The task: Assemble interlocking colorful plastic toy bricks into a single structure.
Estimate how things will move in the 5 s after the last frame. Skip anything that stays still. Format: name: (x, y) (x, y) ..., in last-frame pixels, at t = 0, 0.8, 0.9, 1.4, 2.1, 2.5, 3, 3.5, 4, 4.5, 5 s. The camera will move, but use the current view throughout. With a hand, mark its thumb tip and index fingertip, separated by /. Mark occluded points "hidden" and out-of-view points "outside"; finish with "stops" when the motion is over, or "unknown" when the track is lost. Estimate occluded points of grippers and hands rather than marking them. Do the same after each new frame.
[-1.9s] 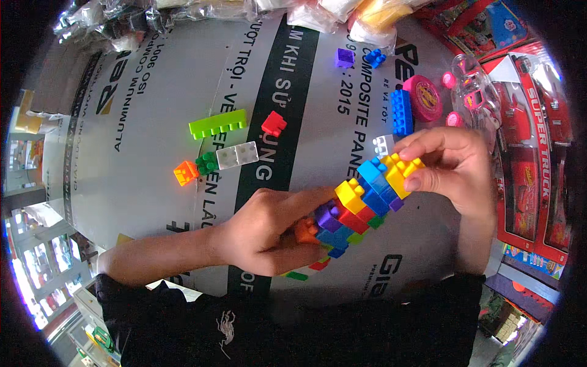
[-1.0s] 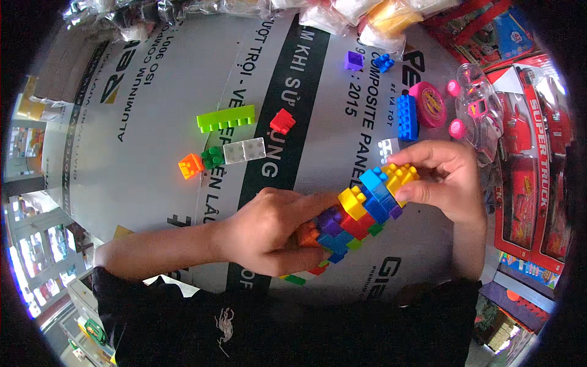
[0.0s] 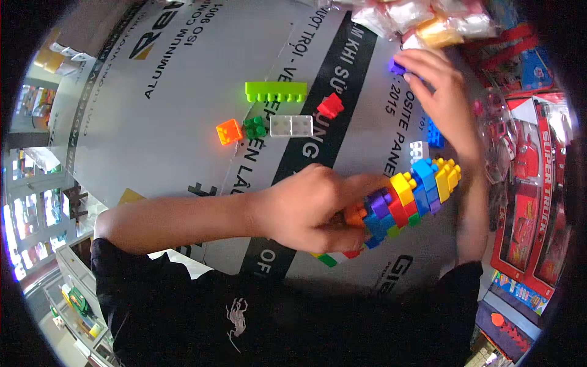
multicolored brick structure: (393, 213) (387, 209) (386, 207) (381, 190) (384, 195) (384, 215) (378, 219) (378, 217) (375, 241) (382, 224) (377, 240)
yellow brick: (446, 179) (450, 167) (448, 163) (435, 145) (434, 153) (430, 187) (423, 191) (423, 182) (424, 228) (430, 195) (424, 214)
small purple brick: (397, 66) (433, 110) (434, 104) (430, 109) (433, 123) (435, 165) (425, 166) (424, 155) (431, 217) (430, 174) (424, 194)
small dark green brick: (254, 128) (254, 128) (254, 128) (254, 128) (254, 128) (254, 128) (254, 128) (254, 128) (385, 145) (472, 169) (437, 217)
left hand: (355, 240)/(384, 181) (351, 236)/(381, 176) (352, 235)/(380, 175) (355, 222)/(373, 160) (355, 225)/(371, 166) (351, 239)/(374, 185) (346, 248)/(370, 192) (351, 249)/(375, 192) (341, 257)/(389, 213) (350, 250)/(377, 195) (345, 260)/(370, 211)
right hand: (414, 74)/(402, 53) (438, 129)/(424, 86) (445, 121)/(429, 83) (446, 116)/(429, 91) (445, 125)/(448, 121) (443, 179)/(433, 152) (435, 184)/(433, 163) (439, 184)/(432, 144) (266, 153)/(261, 129) (476, 179)/(473, 148) (427, 225)/(433, 210)

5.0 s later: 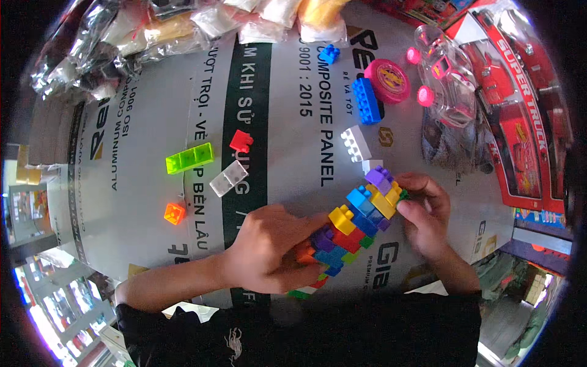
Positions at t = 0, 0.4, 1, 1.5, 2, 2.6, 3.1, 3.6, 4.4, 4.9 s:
multicolored brick structure: (341, 243) (331, 249) (312, 233) (338, 205) (332, 216) (331, 220) (331, 212) (330, 219) (350, 192) (372, 193)
yellow brick: (385, 200) (374, 206) (317, 273) (378, 158) (371, 167) (373, 174) (367, 164) (364, 175) (411, 157) (414, 194)
small purple brick: (379, 179) (369, 186) (250, 276) (339, 141) (360, 142) (363, 147) (358, 140) (353, 150) (402, 124) (438, 186)
small dark green brick: (404, 195) (393, 205) (383, 282) (420, 150) (391, 168) (392, 178) (386, 167) (385, 178) hidden hidden
long white brick: (355, 143) (355, 143) (355, 143) (371, 142) (391, 142) (387, 147) (382, 137) (373, 142) (441, 120) (481, 185)
long lime green brick: (190, 158) (190, 158) (190, 158) (190, 158) (190, 158) (190, 158) (190, 158) (190, 158) (190, 158) (182, 169)
white rectangular brick: (228, 178) (228, 178) (228, 178) (228, 178) (228, 178) (228, 178) (228, 178) (228, 178) (228, 178) (238, 167)
left hand: (315, 272)/(325, 218) (311, 275)/(317, 224) (299, 235)/(295, 196) (309, 239)/(308, 193) (311, 245)/(312, 188) (306, 253)/(313, 193) (306, 246)/(308, 190) (306, 251)/(308, 197) (309, 244)/(298, 178) (225, 190)/(216, 162)
right hand: (398, 207)/(401, 188) (386, 220)/(396, 205) (403, 199)/(403, 178) (361, 160)/(356, 138) (398, 129)/(361, 105) (399, 140)/(356, 106) (386, 136)/(372, 123) (378, 152)/(367, 137) (424, 178)/(435, 76) (497, 189)/(507, 155)

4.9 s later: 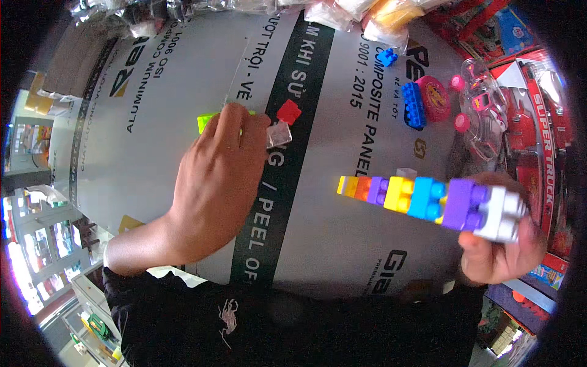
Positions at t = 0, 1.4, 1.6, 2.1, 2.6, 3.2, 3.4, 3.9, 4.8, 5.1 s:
multicolored brick structure: (404, 196) (515, 174) (492, 197) (458, 220) (470, 212) (443, 232) (422, 226) (390, 95) (445, 153) (458, 121)
yellow brick: (442, 206) hidden hidden (529, 232) (536, 236) (511, 260) (489, 254) outside (551, 121) (537, 97)
small purple brick: (464, 205) hidden hidden (551, 232) (553, 241) (529, 269) (509, 262) outside hidden hidden
long white brick: (501, 214) hidden hidden hidden hidden (547, 279) (532, 273) outside hidden hidden
long lime green brick: (216, 121) (360, 225) (352, 200) (342, 213) (345, 212) (341, 215) (330, 209) (361, 201) (352, 207) (365, 172)
left hand: (256, 156)/(257, 122) (338, 241)/(375, 216) (344, 232)/(362, 171) (343, 224)/(345, 204) (337, 222)/(344, 189) (342, 222)/(355, 184) (338, 220)/(354, 176) (355, 194)/(357, 154) (355, 217)/(357, 164) (349, 187)/(347, 151)

